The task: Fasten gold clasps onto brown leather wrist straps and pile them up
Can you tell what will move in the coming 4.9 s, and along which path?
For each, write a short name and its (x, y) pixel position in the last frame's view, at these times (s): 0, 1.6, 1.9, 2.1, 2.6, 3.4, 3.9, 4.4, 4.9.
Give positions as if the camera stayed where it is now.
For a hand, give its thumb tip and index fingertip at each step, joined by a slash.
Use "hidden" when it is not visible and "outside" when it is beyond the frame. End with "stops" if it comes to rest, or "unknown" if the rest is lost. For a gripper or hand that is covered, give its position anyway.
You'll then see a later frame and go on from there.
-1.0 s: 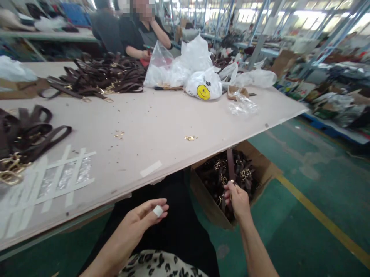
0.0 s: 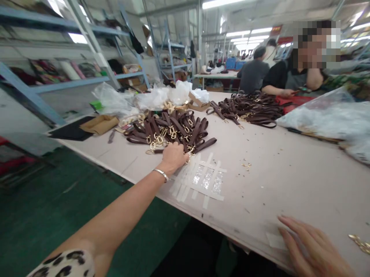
brown leather wrist strap with gold clasp: hidden hidden (225, 192) (236, 187) (235, 193) (245, 201) (231, 190) (233, 186) (241, 187)

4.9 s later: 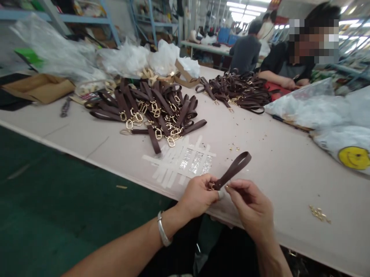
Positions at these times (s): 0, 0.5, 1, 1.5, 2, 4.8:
brown leather wrist strap with gold clasp: (230, 173) (228, 172) (231, 173) (234, 176) (231, 182) hidden
left hand: (220, 198)/(222, 188) (221, 192)/(224, 188) (217, 191)/(228, 183) (219, 196)/(230, 188) (217, 192)/(220, 188) unknown
right hand: (229, 189)/(230, 185) (225, 190)/(225, 187) (226, 189)/(228, 186) (224, 188)/(230, 185) (227, 193)/(221, 183) (228, 150)/(225, 150)

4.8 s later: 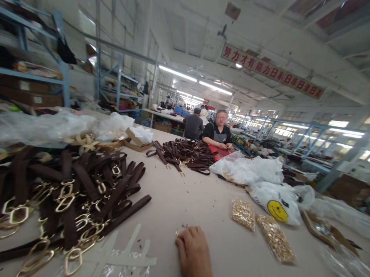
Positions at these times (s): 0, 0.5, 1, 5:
brown leather wrist strap with gold clasp: hidden hidden (165, 221) (187, 229)
right hand: (182, 240)/(178, 243) (178, 246)/(174, 239) (183, 239)/(179, 241) (176, 250)/(173, 258)

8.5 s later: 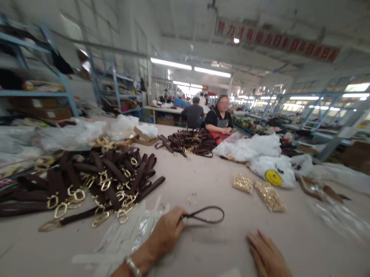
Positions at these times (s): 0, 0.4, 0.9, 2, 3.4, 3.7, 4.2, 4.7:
brown leather wrist strap with gold clasp: (201, 215) (187, 188) (185, 191) (191, 189) (202, 204) (200, 199) outside hidden
left hand: (179, 221)/(186, 218) (179, 205)/(179, 204) (177, 206)/(177, 205) (183, 209)/(188, 205) (183, 224)/(188, 217) (186, 222)/(189, 212) unknown
right hand: (254, 248)/(248, 235) (271, 244)/(268, 237) (256, 239)/(249, 234) (188, 209)/(189, 206) unknown

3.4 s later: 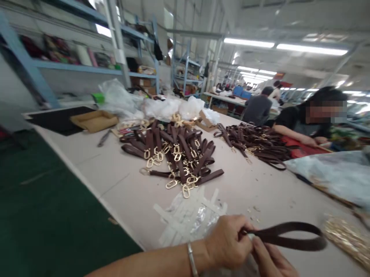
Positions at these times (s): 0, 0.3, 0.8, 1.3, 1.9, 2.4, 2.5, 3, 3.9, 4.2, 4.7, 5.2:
brown leather wrist strap with gold clasp: (283, 235) (280, 226) hidden hidden hidden hidden hidden hidden hidden hidden hidden hidden
brown leather wrist strap with gold clasp: hidden hidden hidden hidden hidden (235, 191) (244, 205) (271, 236) outside outside (278, 263) (278, 260)

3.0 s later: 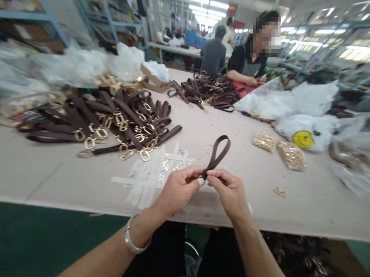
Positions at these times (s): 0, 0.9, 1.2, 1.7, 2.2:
brown leather wrist strap with gold clasp: (214, 157) (231, 190) (223, 178) (222, 171) (221, 170)
left hand: (204, 182)/(211, 171) (228, 204)/(219, 194) (225, 198)/(219, 188) (218, 195)/(216, 189) (212, 196)/(215, 190)
right hand: (209, 177)/(208, 175) (270, 191)/(268, 183) (278, 189)/(272, 184) (235, 193)/(237, 188) (216, 192)/(218, 190)

